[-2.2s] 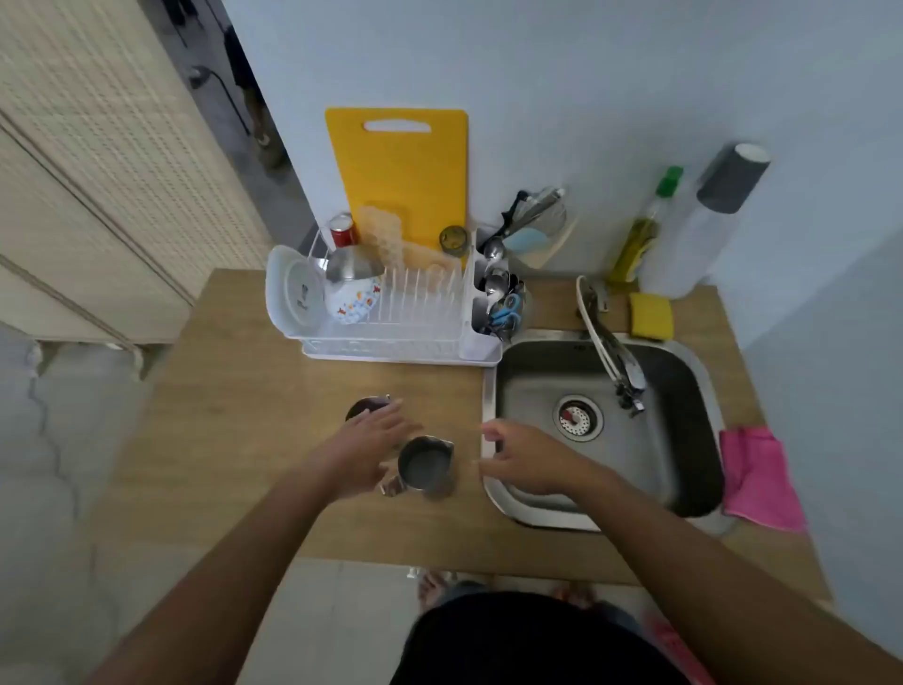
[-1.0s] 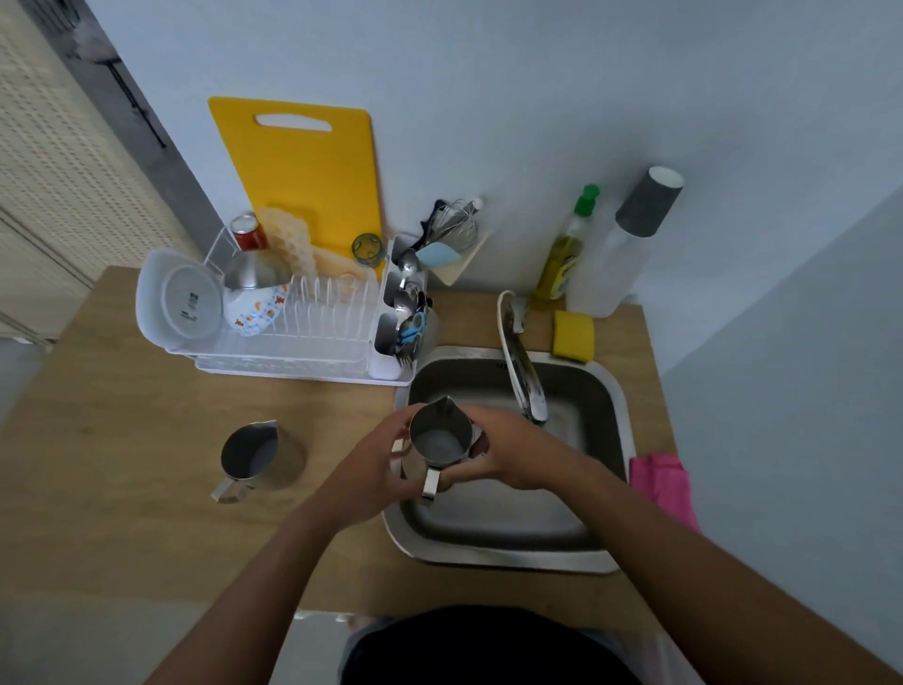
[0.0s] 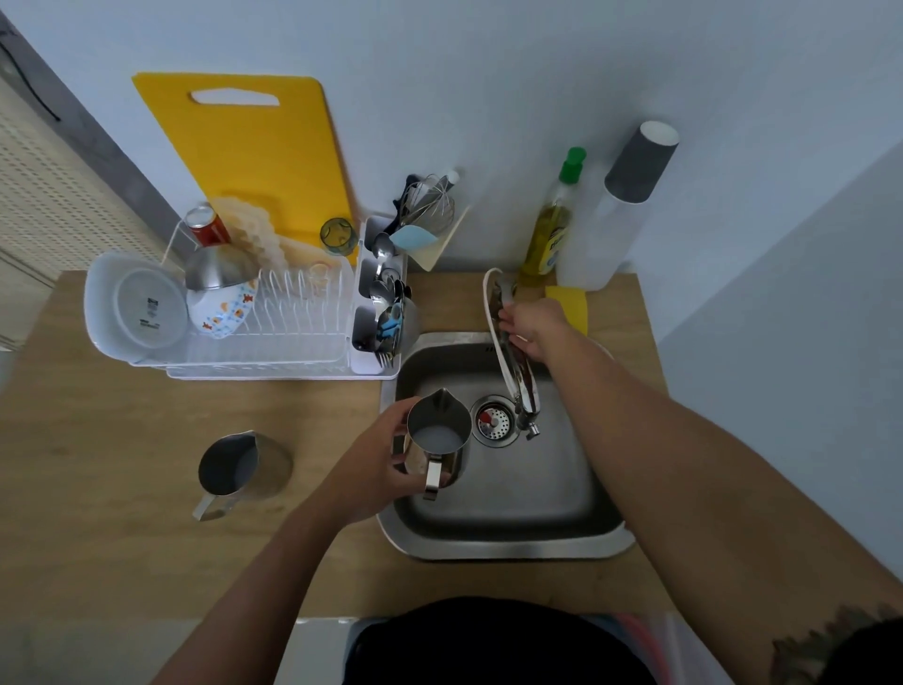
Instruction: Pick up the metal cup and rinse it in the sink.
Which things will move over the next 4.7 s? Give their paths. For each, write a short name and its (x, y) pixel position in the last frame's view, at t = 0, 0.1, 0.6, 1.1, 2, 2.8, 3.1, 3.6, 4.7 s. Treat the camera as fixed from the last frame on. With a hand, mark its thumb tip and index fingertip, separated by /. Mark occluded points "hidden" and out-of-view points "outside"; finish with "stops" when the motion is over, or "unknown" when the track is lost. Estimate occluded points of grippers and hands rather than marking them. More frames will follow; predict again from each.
steel cup with handle and spout: (437, 431) (438, 432) (436, 443) (500, 444) (498, 460) (484, 461) (459, 489) (465, 497) (509, 445)
left hand: (439, 481)/(428, 403) (436, 483)/(430, 407) (438, 492)/(430, 420) (486, 485)/(489, 419) (458, 489)/(459, 428) (466, 503)/(449, 431) (471, 485)/(454, 442) (479, 462)/(454, 498) (450, 474)/(450, 438)
right hand: (504, 310)/(500, 316) (503, 306)/(500, 315) (465, 426)/(483, 435) (476, 461)/(509, 428) (482, 471)/(509, 438) (463, 467)/(486, 439) (459, 468)/(468, 476) (469, 448)/(470, 477) (492, 458)/(520, 425)

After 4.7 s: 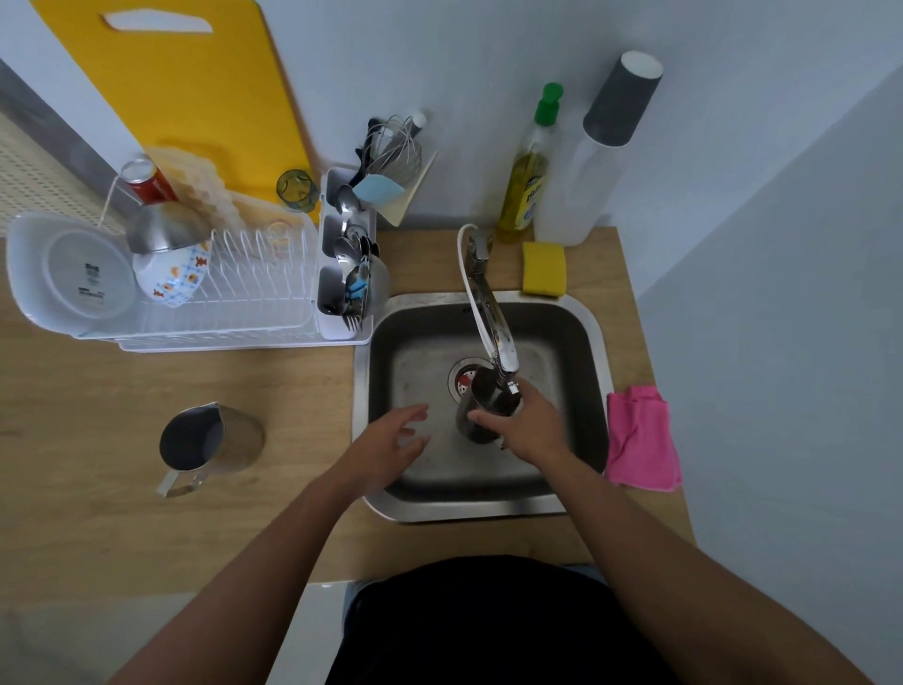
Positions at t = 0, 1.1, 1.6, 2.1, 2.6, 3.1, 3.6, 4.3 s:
steel cup with handle and spout: (487, 405) (444, 464) (446, 463) (497, 417) (492, 403) (491, 404) (447, 452) (462, 440)
left hand: (427, 437)/(426, 401) (432, 417)/(440, 421) (439, 419)/(442, 442) (444, 431)/(442, 411) (424, 433)/(428, 414) (429, 432)/(434, 410) (434, 418)/(440, 413) (452, 417)/(457, 412)
right hand: (469, 419)/(498, 385) (448, 442)/(454, 451) (450, 418)/(457, 442) (481, 429)/(509, 388) (474, 414)/(506, 377) (473, 404)/(500, 375) (452, 428)/(461, 434) (471, 412)/(477, 440)

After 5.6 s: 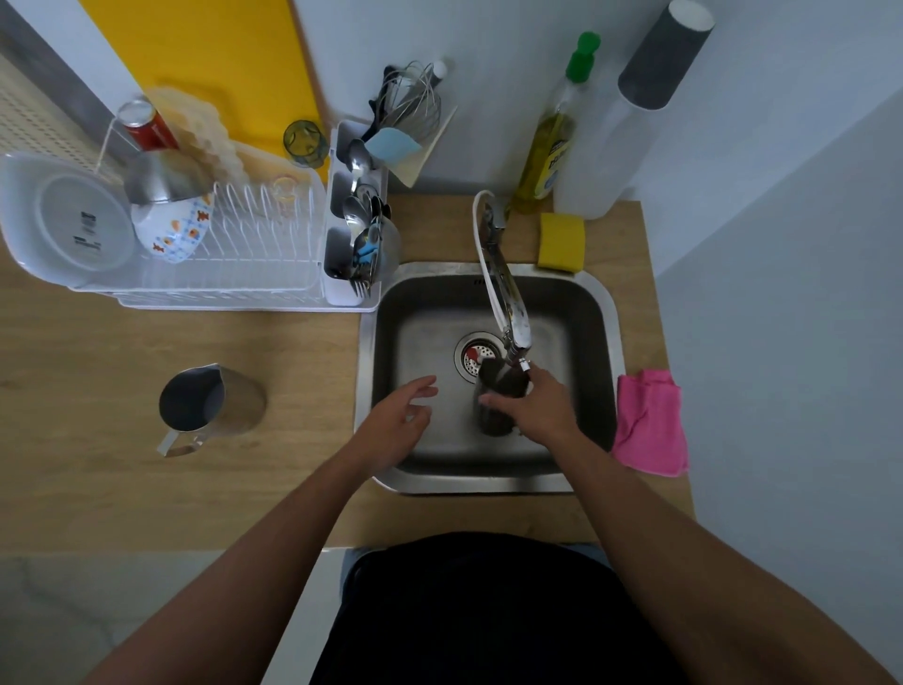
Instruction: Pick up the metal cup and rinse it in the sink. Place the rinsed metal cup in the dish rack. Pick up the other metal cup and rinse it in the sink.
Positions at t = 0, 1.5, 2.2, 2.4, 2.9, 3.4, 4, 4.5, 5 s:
steel cup with handle and spout: (499, 394) (452, 424) (414, 417) (344, 408) (210, 277) (263, 247) (274, 250) stops
steel cup with handle and spout: (209, 403) (209, 403) (209, 403) (209, 403) (209, 403) (209, 403) (209, 403) (213, 401) (271, 401)
left hand: (427, 410)/(434, 376) (461, 399)/(460, 414) (403, 391)/(413, 396) (327, 384)/(348, 384) (159, 247)/(183, 227) (228, 234)/(250, 228) (177, 270)/(200, 260) (161, 369)/(201, 381) (238, 377)/(271, 382)
right hand: (478, 394)/(507, 369) (468, 361)/(461, 410) (405, 406)/(413, 391) (341, 412)/(338, 383) (187, 273)/(237, 219) (252, 239)/(288, 246) (253, 272)/(281, 243) (219, 382)/(241, 378) (213, 451)/(270, 368)

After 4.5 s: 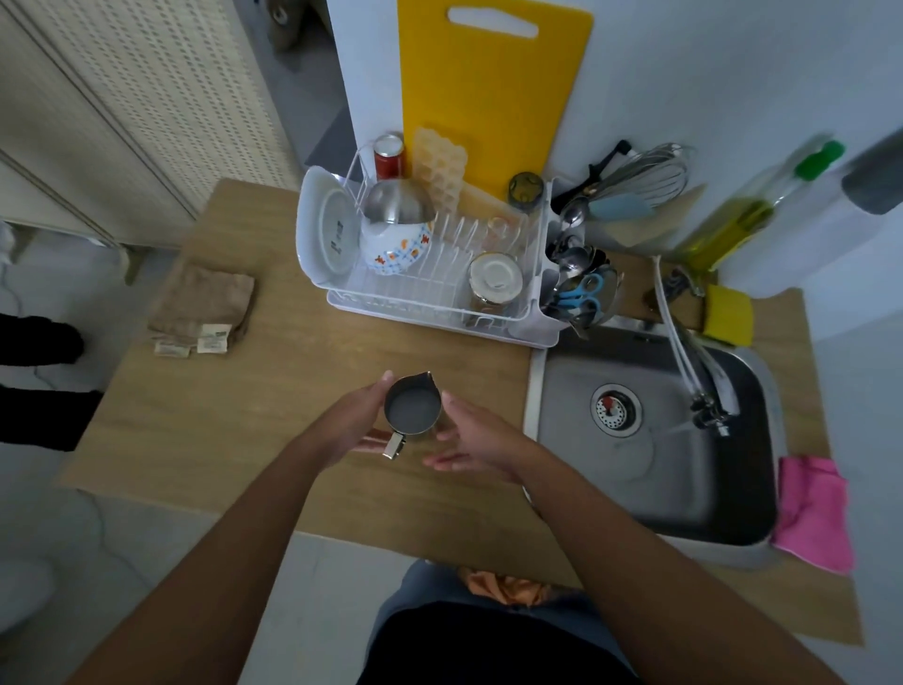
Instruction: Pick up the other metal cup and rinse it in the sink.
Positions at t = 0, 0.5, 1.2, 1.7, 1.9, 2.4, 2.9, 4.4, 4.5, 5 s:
steel cup with handle and spout: (412, 407) (483, 418) (626, 454) (616, 478) (611, 482) (616, 482) (656, 439) (641, 456) (652, 436) (637, 466)
left hand: (392, 370)/(405, 386) (466, 391)/(492, 401) (618, 505)/(625, 438) (641, 486)/(607, 467) (645, 484)/(598, 480) (659, 482)/(600, 487) (642, 476)/(641, 418) (608, 441)/(606, 422) (608, 443)/(604, 423) (632, 452)/(615, 428)
right hand: (440, 391)/(438, 390) (458, 457)/(484, 388) (632, 476)/(635, 447) (648, 458)/(630, 480) (646, 456)/(633, 485) (654, 441)/(637, 482) (656, 450)/(668, 427) (643, 457)/(651, 444) (651, 440)/(661, 432) (654, 460)/(646, 448)

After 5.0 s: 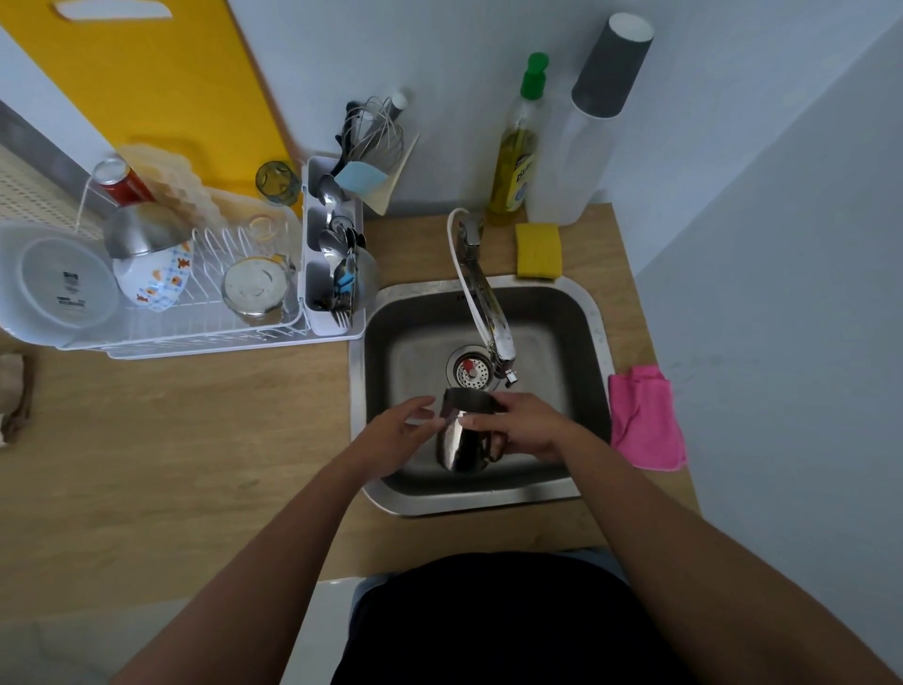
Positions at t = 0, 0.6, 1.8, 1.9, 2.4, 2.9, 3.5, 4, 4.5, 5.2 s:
steel cup with handle and spout: (464, 429) (441, 444) (497, 400) (483, 412) (484, 396) (490, 393) (444, 439) (450, 448) (461, 431) (498, 393)
left hand: (443, 421)/(437, 399) (440, 396)/(431, 431) (422, 410)/(427, 395) (419, 412)/(426, 398) (420, 413)/(428, 400) (424, 413)/(432, 401) (436, 399)/(440, 403) (443, 407)/(443, 430) (455, 414)/(449, 402) (446, 410)/(449, 389)
right hand: (465, 423)/(468, 409) (455, 401)/(458, 431) (475, 418)/(503, 377) (471, 427)/(497, 387) (468, 414)/(494, 381) (474, 406)/(499, 376) (456, 420)/(457, 427) (462, 402)/(461, 431) (468, 417)/(471, 408) (481, 408)/(508, 364)

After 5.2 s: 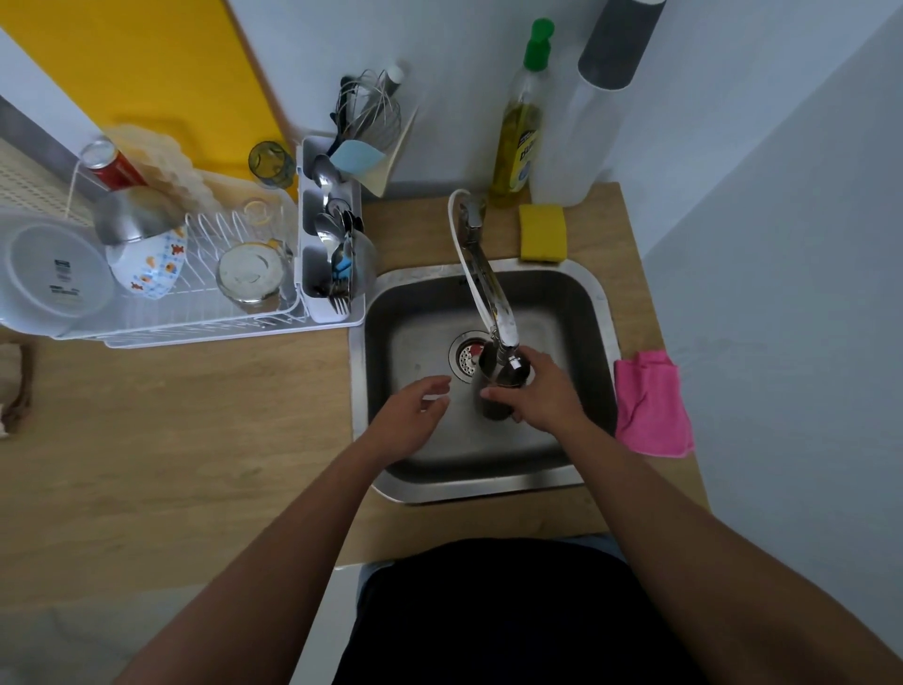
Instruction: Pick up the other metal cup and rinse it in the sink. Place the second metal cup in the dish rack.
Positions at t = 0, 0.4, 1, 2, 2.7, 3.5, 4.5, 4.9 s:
steel cup with handle and spout: (501, 380) (492, 394) (482, 407) (437, 440) (391, 432) (95, 324) (156, 277) (158, 278)
left hand: (448, 397)/(451, 377) (441, 399)/(446, 379) (435, 402)/(440, 382) (424, 392)/(414, 424) (374, 394)/(389, 408) (55, 323)/(67, 282) (129, 265)/(145, 248) (130, 263)/(144, 250)
right hand: (483, 395)/(512, 350) (477, 406)/(503, 368) (462, 409)/(486, 384) (436, 415)/(442, 439) (383, 451)/(399, 412) (66, 309)/(126, 278) (139, 295)/(206, 247) (154, 296)/(189, 241)

